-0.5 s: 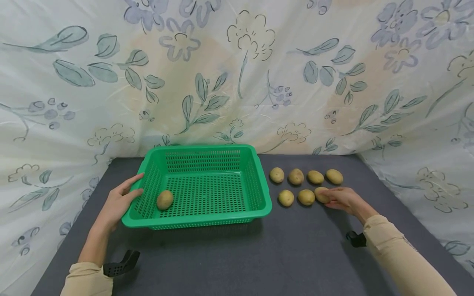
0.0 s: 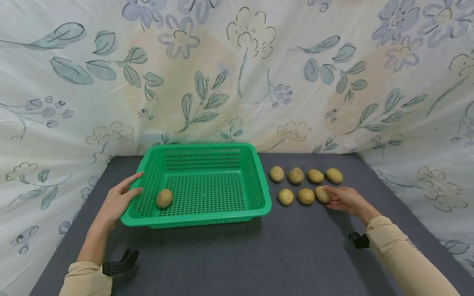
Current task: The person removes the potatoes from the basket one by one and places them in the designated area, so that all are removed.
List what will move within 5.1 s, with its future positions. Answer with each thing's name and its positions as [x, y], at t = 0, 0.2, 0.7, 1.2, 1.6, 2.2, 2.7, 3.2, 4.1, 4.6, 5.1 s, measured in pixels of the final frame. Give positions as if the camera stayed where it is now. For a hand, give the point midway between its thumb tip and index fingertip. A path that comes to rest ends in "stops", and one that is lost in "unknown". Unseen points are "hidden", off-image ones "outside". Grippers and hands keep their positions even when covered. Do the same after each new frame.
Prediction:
right hand: [332, 190] [336, 189] [348, 180] [349, 166] [339, 152] [322, 139] [306, 131] [287, 126] [260, 125] [242, 130] [225, 137]

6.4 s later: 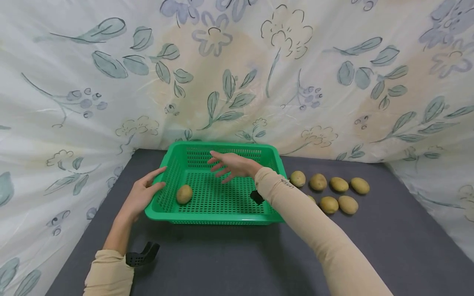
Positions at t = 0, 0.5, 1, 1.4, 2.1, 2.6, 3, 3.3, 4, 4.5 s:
round brown potato: [184, 194] [184, 194] [184, 194] [184, 194] [183, 197] [182, 197] [183, 196] [194, 180] [224, 154] [256, 146]
right hand: [210, 158] [199, 169] [189, 177] [184, 180] [180, 192] [182, 195] [182, 196] [192, 181] [225, 151] [258, 142]

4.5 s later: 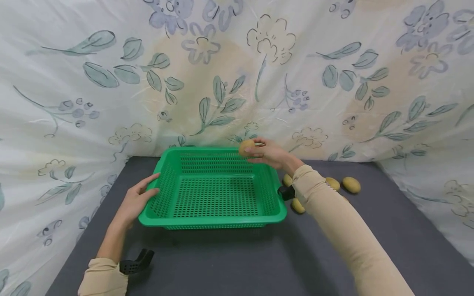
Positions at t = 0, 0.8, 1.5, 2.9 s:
round brown potato: [247, 149] [286, 148] [314, 156] [359, 197]
right hand: [249, 145] [289, 145] [319, 153] [362, 196]

